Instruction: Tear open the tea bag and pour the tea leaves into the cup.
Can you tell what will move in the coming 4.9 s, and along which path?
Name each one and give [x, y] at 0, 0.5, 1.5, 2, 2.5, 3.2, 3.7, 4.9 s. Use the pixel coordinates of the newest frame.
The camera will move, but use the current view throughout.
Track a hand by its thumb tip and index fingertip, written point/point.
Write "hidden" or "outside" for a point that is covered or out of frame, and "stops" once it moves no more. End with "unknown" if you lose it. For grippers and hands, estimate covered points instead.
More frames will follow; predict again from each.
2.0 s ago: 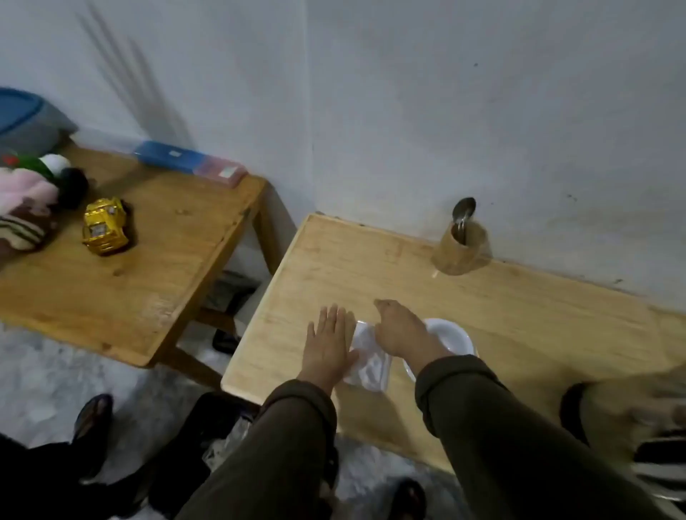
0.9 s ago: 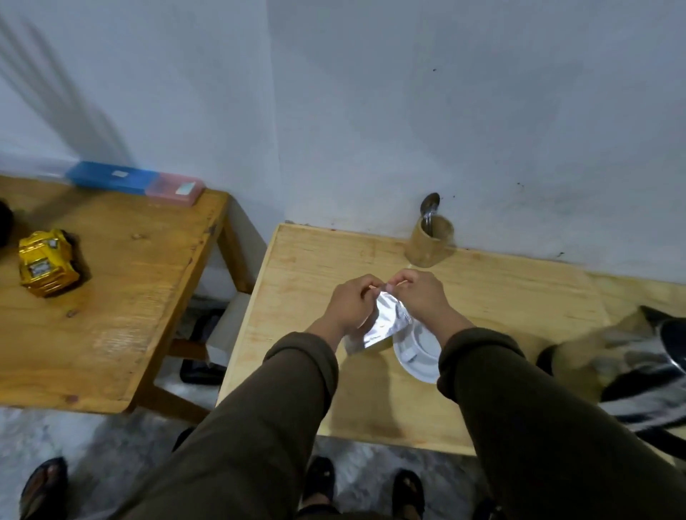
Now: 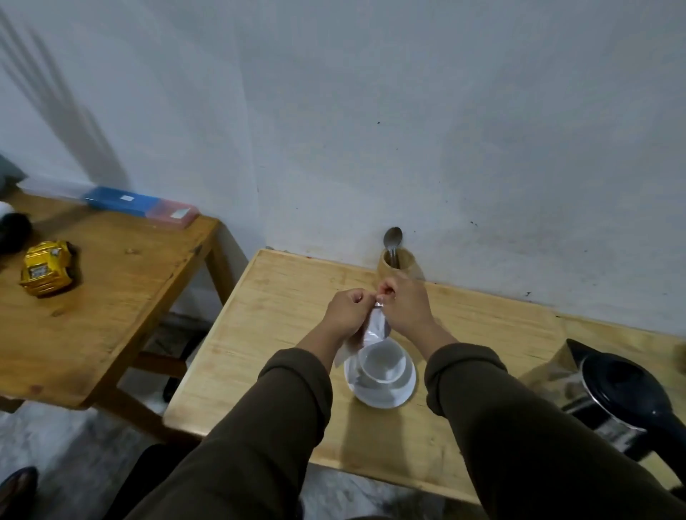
silver foil tea sachet: [370, 327] [356, 322] [373, 369] [380, 344] [381, 350] [381, 342] [379, 336] [311, 367]
left hand: [373, 297]/[379, 307] [349, 293]/[358, 304] [377, 339]/[356, 346] [346, 293]/[357, 325] [366, 296]/[376, 320] [371, 295]/[378, 319] [361, 300]/[364, 327] [341, 376]/[340, 363]
right hand: [382, 296]/[378, 297] [382, 326]/[382, 328] [396, 369]/[381, 356] [397, 356]/[410, 366] [388, 359]/[404, 366] [387, 355]/[407, 365] [396, 353]/[404, 360] [371, 380]/[371, 370]

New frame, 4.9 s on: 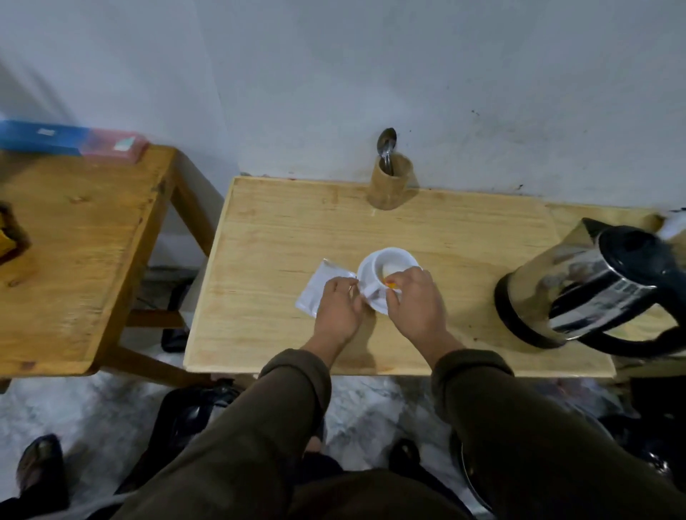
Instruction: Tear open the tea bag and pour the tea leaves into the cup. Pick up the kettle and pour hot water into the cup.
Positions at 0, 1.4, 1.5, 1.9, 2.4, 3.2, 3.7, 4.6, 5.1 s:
steel kettle with black handle: [584, 287] [584, 287] [583, 288] [565, 284] [516, 280] [511, 285] [509, 284] [514, 286] [516, 288]
right hand: [392, 290]/[389, 282] [659, 315]/[669, 298] [660, 312]/[668, 296] [649, 282]/[663, 265] [578, 245]/[584, 229] [545, 231]/[541, 213] [543, 229]/[539, 209] [548, 230]/[544, 212] [550, 231]/[544, 213]

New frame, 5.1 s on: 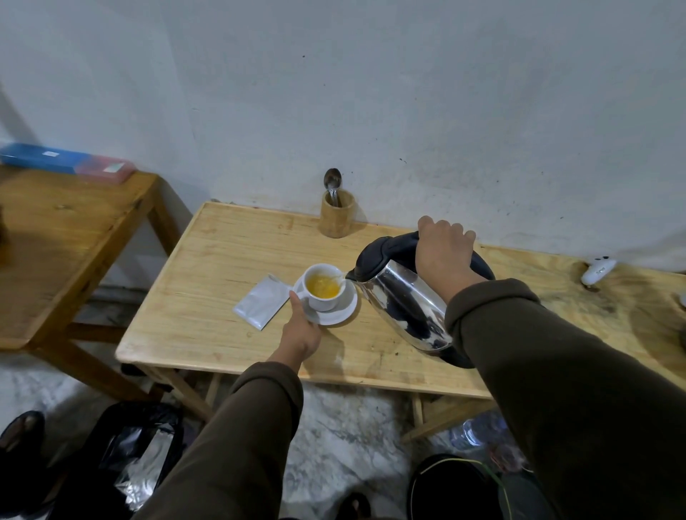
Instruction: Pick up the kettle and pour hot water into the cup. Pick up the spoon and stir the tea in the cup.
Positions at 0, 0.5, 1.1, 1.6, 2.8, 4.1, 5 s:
steel kettle with black handle: [411, 294] [421, 291] [513, 301] [525, 309] [443, 254] stops
left hand: [318, 320]/[290, 289] [329, 320]/[294, 301] [338, 336]/[309, 315] [341, 340]/[311, 318] [310, 334]/[286, 314] [301, 317]/[303, 317] [299, 311]/[299, 320]
right hand: [430, 242]/[428, 229] [466, 262]/[468, 248] [545, 306]/[555, 299] [531, 327]/[550, 313] [404, 300]/[391, 302] [336, 194]/[344, 197] [331, 197]/[330, 200]

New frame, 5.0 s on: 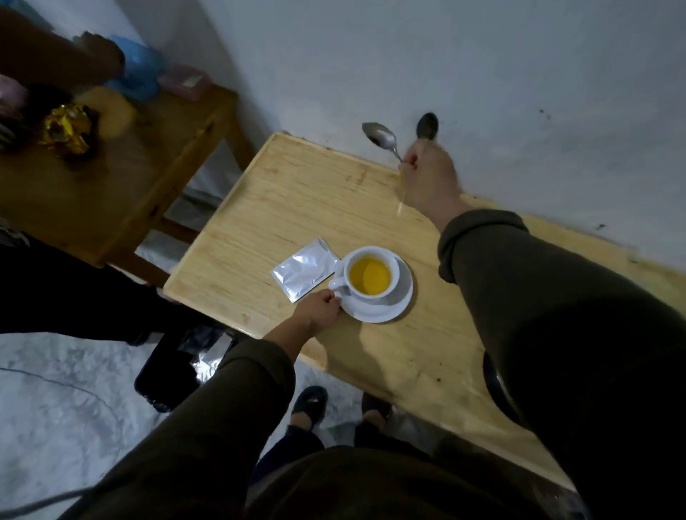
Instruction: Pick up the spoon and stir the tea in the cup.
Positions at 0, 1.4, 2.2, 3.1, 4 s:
metal spoon: [401, 161] [380, 268] [378, 271] [370, 269] [378, 263]
left hand: [337, 295]/[337, 302] [338, 273]/[354, 294] [340, 273]/[351, 285] stops
right hand: [406, 162]/[404, 166] [387, 263]/[384, 264] [384, 263]/[379, 264] [374, 259]/[376, 266] [381, 257]/[375, 260]

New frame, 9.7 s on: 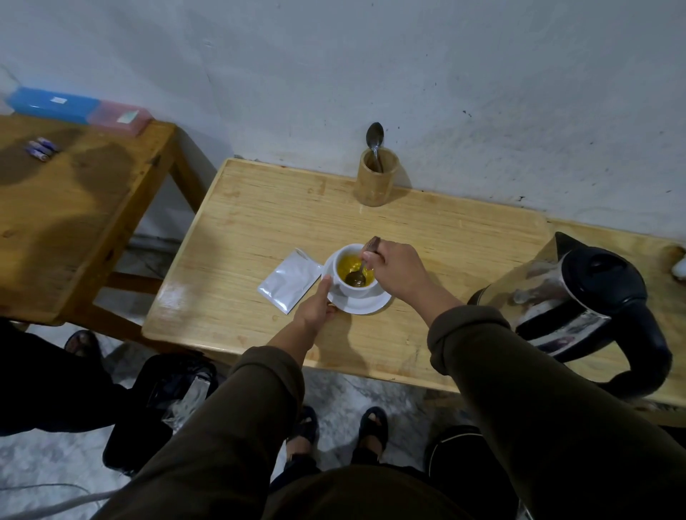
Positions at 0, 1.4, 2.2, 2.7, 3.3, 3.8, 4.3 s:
metal spoon: [364, 261] [371, 256] [370, 273] [369, 306] [387, 318] [416, 316] [416, 316]
left hand: [330, 274]/[337, 284] [331, 275]/[338, 285] [331, 274]/[339, 284] [332, 270]/[345, 293] [329, 270]/[342, 296] [342, 308]/[337, 313] [342, 308]/[335, 308]
right hand: [367, 251]/[366, 262] [373, 246]/[371, 253] [362, 281]/[361, 278] [369, 302]/[365, 310] [385, 339]/[389, 332] [411, 337]/[412, 330] [411, 327]/[412, 325]

